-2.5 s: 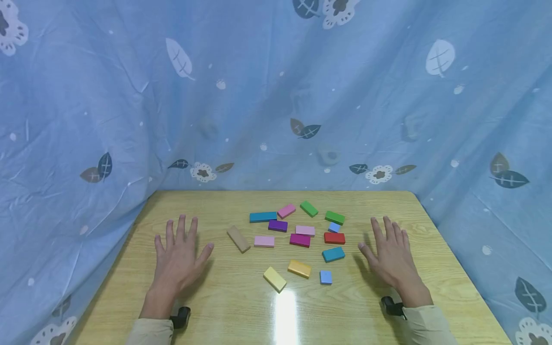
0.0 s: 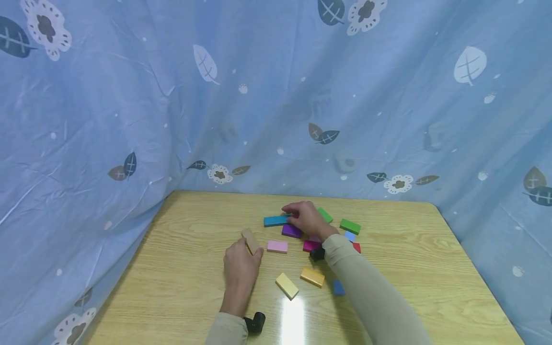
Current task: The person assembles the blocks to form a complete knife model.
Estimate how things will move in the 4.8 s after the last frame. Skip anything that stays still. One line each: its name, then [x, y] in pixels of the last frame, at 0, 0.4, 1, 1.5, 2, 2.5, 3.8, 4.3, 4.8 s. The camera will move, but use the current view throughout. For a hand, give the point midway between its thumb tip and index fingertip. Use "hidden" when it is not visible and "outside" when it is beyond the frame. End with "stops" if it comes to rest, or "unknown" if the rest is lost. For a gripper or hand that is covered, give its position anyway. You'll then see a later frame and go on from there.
long tan wooden block: [251, 241] [249, 239] [233, 240] [212, 239] [212, 243] [225, 247] [243, 246] stops
long teal-blue block: [277, 220] [277, 221] [278, 217] [268, 233] [259, 262] [272, 255] [274, 247] stops
left hand: [253, 247] [248, 247] [222, 243] [201, 241] [202, 244] [214, 247] [235, 245] stops
right hand: [286, 216] [286, 219] [289, 215] [280, 233] [271, 260] [283, 256] [283, 249] stops

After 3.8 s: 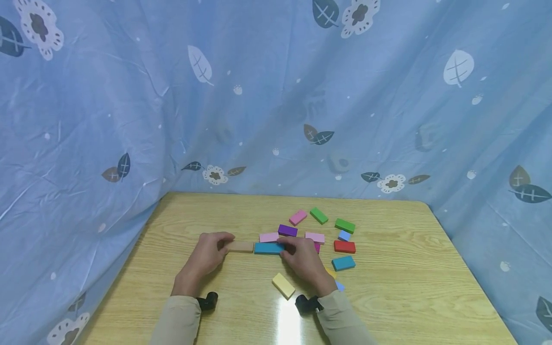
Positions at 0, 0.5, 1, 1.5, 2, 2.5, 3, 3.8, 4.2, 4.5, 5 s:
magenta block: [316, 248] [316, 248] [316, 248] [316, 248] [316, 248] [316, 248] [310, 247] [298, 250] stops
right hand: [280, 248] [279, 249] [279, 248] [298, 254] [328, 262] [322, 252] [315, 249] [304, 251] stops

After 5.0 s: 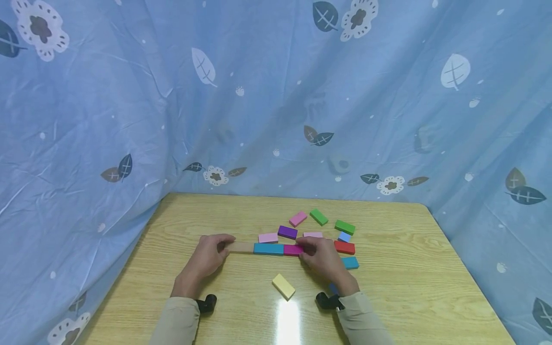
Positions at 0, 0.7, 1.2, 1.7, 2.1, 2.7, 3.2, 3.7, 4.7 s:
short teal-blue block: [348, 263] [346, 264] [359, 270] [360, 271] [353, 259] [319, 252] [317, 250] stops
right hand: [300, 251] [343, 258] [365, 266] [366, 269] [362, 261] [328, 252] [323, 251] stops

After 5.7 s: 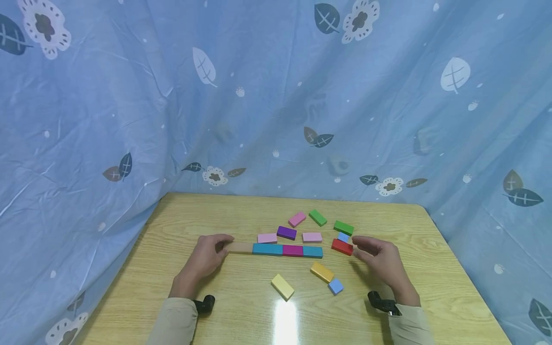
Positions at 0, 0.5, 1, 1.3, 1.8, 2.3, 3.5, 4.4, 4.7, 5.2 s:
red block: [342, 247] [342, 247] [342, 247] [343, 246] [335, 253] stops
right hand: [355, 247] [355, 250] [350, 248] [351, 246] [343, 253] [339, 253] [339, 253] [348, 274] [337, 277] [329, 278]

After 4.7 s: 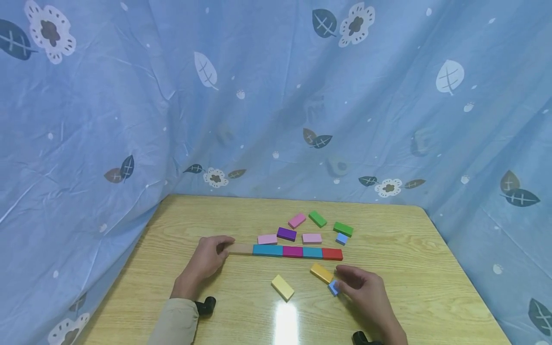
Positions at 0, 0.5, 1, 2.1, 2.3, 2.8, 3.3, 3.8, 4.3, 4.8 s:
orange block: [322, 274] [322, 274] [322, 273] [294, 267] [294, 268] [295, 265] stops
right hand: [337, 277] [328, 279] [329, 276] [300, 269] [301, 269] [295, 267] [295, 265] [295, 264] [299, 264] [310, 280]

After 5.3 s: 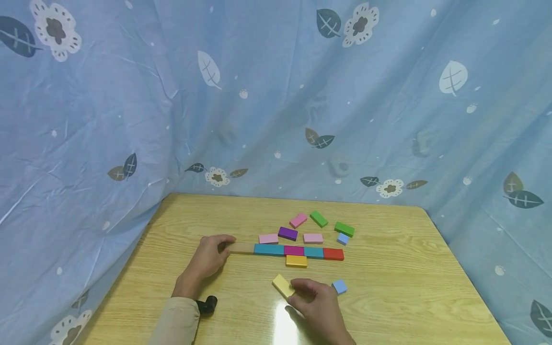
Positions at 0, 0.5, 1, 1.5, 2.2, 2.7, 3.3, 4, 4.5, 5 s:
pale yellow block: [284, 287] [283, 286] [280, 279] [273, 259] stops
right hand: [291, 293] [288, 293] [288, 281] [279, 259] [278, 261] [279, 261] [306, 244] [358, 227] [356, 227] [353, 229]

